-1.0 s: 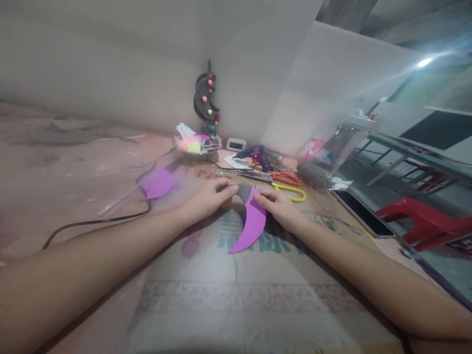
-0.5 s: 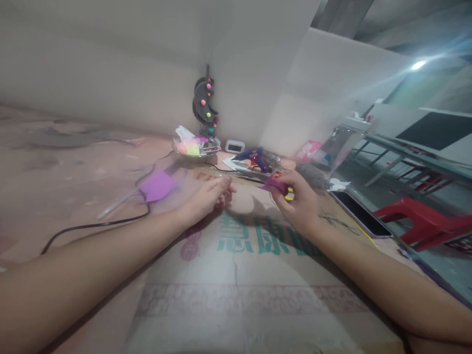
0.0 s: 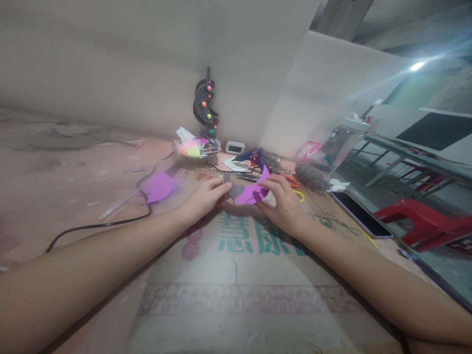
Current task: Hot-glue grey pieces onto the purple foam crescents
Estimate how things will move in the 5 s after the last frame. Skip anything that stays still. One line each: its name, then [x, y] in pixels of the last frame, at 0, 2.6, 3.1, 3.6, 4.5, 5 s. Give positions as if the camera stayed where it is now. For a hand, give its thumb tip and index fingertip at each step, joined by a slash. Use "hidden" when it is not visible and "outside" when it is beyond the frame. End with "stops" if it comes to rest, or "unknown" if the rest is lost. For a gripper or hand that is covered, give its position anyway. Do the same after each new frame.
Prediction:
purple foam crescent partly wrapped in grey yarn: [251, 194] [250, 188] [254, 189] [254, 188] [248, 182] [249, 183]
blue hot glue gun: [252, 158] [252, 158] [252, 158] [256, 167] [269, 199] [268, 202]
right hand: [259, 199]/[256, 184] [281, 165]/[265, 172] [260, 168]/[262, 159] unknown

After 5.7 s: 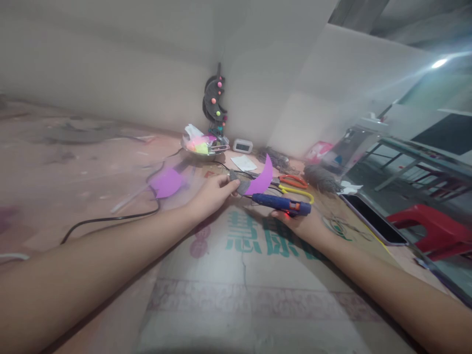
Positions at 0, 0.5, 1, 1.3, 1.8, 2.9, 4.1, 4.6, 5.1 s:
right hand: [272, 210]/[279, 213] [272, 210]/[279, 213] [273, 209]/[278, 212] [272, 208]/[278, 211] [272, 213]/[277, 213] [273, 211]/[279, 213] [272, 211]/[279, 213] [274, 207]/[276, 207] [276, 204]/[276, 202]

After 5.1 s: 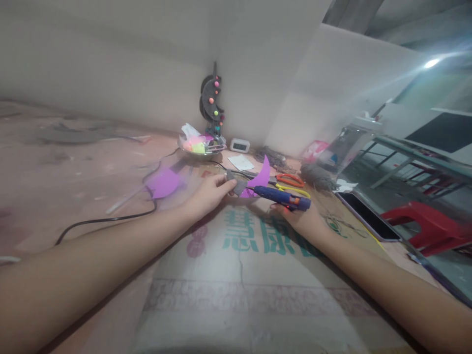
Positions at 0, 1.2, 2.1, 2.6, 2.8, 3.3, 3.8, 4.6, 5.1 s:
purple foam crescent partly wrapped in grey yarn: [256, 183] [254, 188] [255, 188] [261, 187] [262, 184] [258, 179] [249, 160] [258, 195] [262, 198]
blue hot glue gun: [281, 198] [284, 195] [288, 192] [298, 152] [276, 144] [255, 154] [261, 154] stops
left hand: [238, 182]/[232, 193] [239, 183]/[232, 195] [240, 182]/[235, 193] [242, 184]/[236, 194] [241, 183]/[235, 193] [239, 180]/[234, 190] [238, 177]/[236, 183] [241, 188]/[232, 199] [243, 192]/[238, 201]
right hand: [272, 203]/[273, 200] [273, 201]/[276, 199] [276, 198]/[278, 194] [290, 156]/[290, 162] [270, 151]/[273, 153] [265, 160]/[266, 158] [242, 201]/[241, 200] [268, 183]/[266, 187] [280, 177]/[281, 181]

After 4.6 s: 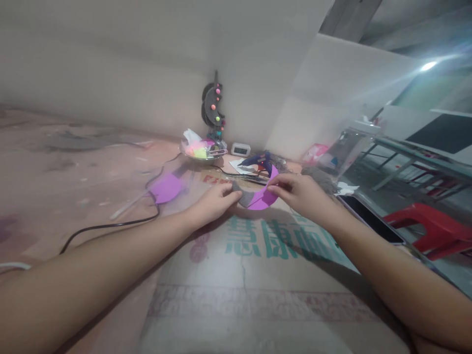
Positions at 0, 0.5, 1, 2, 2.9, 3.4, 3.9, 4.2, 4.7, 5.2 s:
purple foam crescent partly wrapped in grey yarn: [260, 199] [264, 202] [267, 206] [267, 200] [268, 203] [270, 202] [251, 168] stops
left hand: [243, 193]/[234, 204] [245, 196]/[240, 205] [247, 200]/[238, 207] [242, 195]/[233, 202] [247, 195]/[242, 204] [249, 196]/[240, 206] [247, 193]/[244, 193] stops
right hand: [269, 187]/[268, 191] [281, 181]/[282, 185] [284, 176]/[284, 181] [271, 186]/[267, 173] [257, 198]/[255, 198] [258, 197]/[256, 193] [259, 191]/[259, 196] [256, 194]/[257, 200] [254, 197]/[258, 205] [267, 184]/[259, 191]

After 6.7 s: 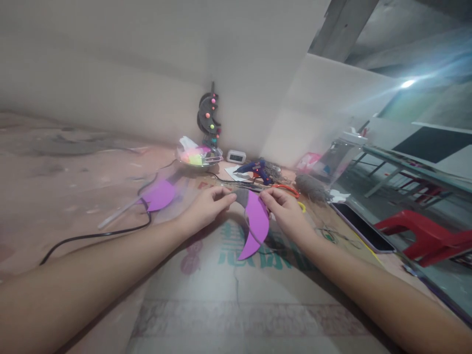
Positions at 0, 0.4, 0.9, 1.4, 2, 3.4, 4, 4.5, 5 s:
purple foam crescent partly wrapped in grey yarn: [256, 220] [257, 230] [256, 236] [257, 234] [245, 226] stops
left hand: [238, 196]/[229, 206] [241, 204]/[236, 211] [243, 209]/[238, 217] [243, 206]/[235, 215] [238, 194]/[230, 204] [244, 203]/[242, 209] [243, 204]/[241, 211] stops
right hand: [259, 193]/[260, 203] [256, 198]/[258, 205] [254, 203]/[256, 209] [256, 196]/[258, 208] [253, 201]/[254, 213] [258, 200]/[259, 193] [260, 201]/[260, 198] [260, 199]/[258, 195] [260, 203]/[261, 196]

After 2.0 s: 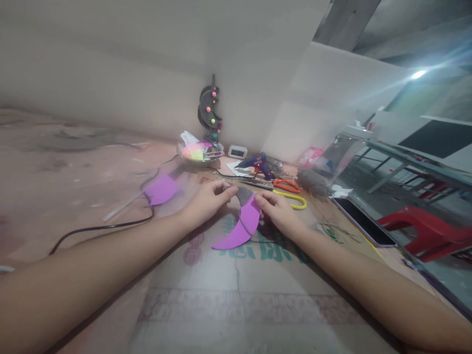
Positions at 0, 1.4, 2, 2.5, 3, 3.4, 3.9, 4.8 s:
left hand: [239, 188]/[232, 198] [245, 197]/[243, 203] [244, 198]/[242, 205] [244, 198]/[243, 204] [245, 198]/[240, 206] [245, 198]/[239, 205] [241, 192]/[234, 202] [243, 192]/[237, 200]
right hand: [254, 195]/[255, 207] [259, 195]/[260, 188] [261, 196]/[262, 192] [261, 193]/[259, 189] [261, 197]/[262, 190] [262, 195]/[263, 192] [263, 187]/[261, 194] [262, 196]/[260, 187]

